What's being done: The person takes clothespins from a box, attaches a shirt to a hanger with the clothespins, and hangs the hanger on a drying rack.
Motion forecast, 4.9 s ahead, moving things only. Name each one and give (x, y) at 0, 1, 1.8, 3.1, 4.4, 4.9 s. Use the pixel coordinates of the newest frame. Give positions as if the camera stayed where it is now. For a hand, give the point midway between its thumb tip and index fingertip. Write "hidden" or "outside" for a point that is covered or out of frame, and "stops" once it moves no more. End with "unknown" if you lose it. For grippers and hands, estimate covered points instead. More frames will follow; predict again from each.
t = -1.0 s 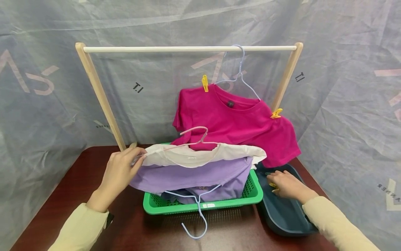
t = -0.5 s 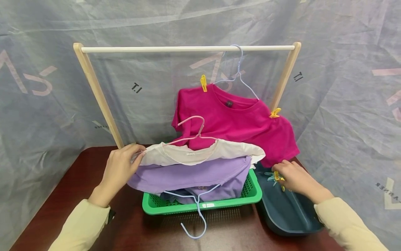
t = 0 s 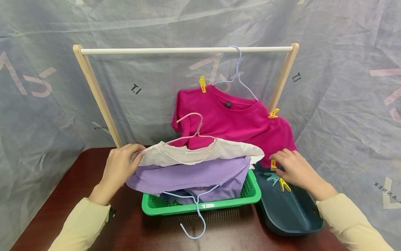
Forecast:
yellow clothespin: (273, 165) (251, 142) (239, 137) stops
right hand: (274, 166) (252, 142) (241, 138) (238, 137) (268, 160) (270, 175)

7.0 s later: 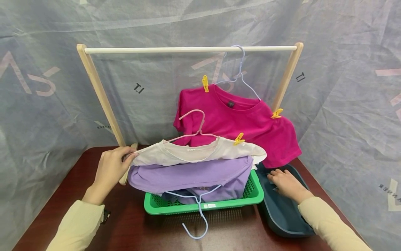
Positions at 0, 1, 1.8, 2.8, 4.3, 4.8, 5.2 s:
white T-shirt on pink hanger: (199, 153) (199, 154) (199, 154) (199, 154) (207, 150) (203, 151) (202, 151)
teal clothespin: hidden (272, 175) (262, 156) (220, 154) (155, 147) hidden hidden
right hand: (272, 185) (272, 175) (262, 159) (220, 155) (159, 145) (152, 144) (151, 145)

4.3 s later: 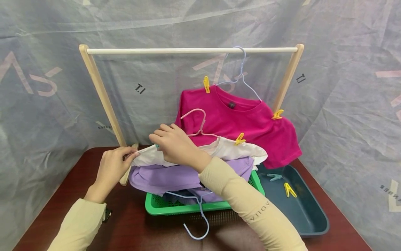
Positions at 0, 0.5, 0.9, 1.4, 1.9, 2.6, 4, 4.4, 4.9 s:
white T-shirt on pink hanger: (208, 151) (204, 151) (203, 151) (203, 152) (204, 152) (178, 156) (199, 153) stops
teal clothespin: (157, 147) hidden hidden hidden hidden (153, 143) (153, 143) (152, 143) (152, 140)
right hand: (160, 144) (154, 144) (152, 145) (152, 145) (151, 142) (178, 147) (249, 145) stops

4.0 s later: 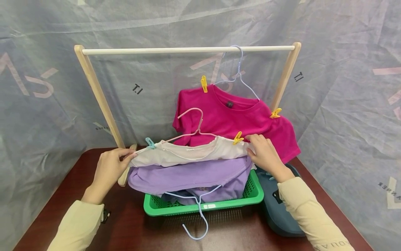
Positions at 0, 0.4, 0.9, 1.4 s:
white T-shirt on pink hanger: (197, 153) (197, 153) (197, 152) (195, 144)
yellow clothespin: (238, 138) (239, 139) (239, 137) (243, 124)
teal clothespin: (150, 143) (150, 144) (150, 141) (150, 123)
left hand: (134, 153) (134, 154) (134, 151) (134, 134)
right hand: (248, 144) (247, 146) (247, 143) (252, 132)

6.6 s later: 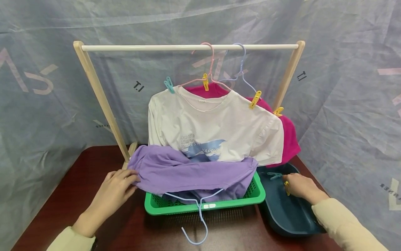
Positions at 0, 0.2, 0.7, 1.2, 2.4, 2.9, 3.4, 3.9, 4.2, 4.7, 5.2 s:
yellow clothespin: (287, 187) hidden hidden hidden (283, 177) (278, 168) (267, 160) (252, 157) (247, 155) (241, 153) (238, 154)
left hand: (137, 184) (138, 184) (138, 183) (135, 178) (137, 171) stops
right hand: (285, 188) (285, 191) (285, 193) (285, 197) (283, 177) (278, 169) (268, 162) (255, 159) (250, 155) (245, 152) (242, 151)

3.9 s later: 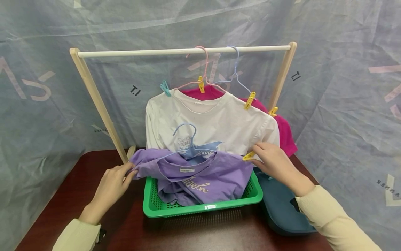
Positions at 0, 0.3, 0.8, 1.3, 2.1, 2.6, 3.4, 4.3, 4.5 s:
yellow clothespin: (248, 157) (243, 155) (238, 153) (235, 154) (231, 158) (233, 155) stops
right hand: (251, 158) (246, 155) (241, 152) (239, 152) (235, 155) (233, 154) (249, 158) (274, 177) (275, 178)

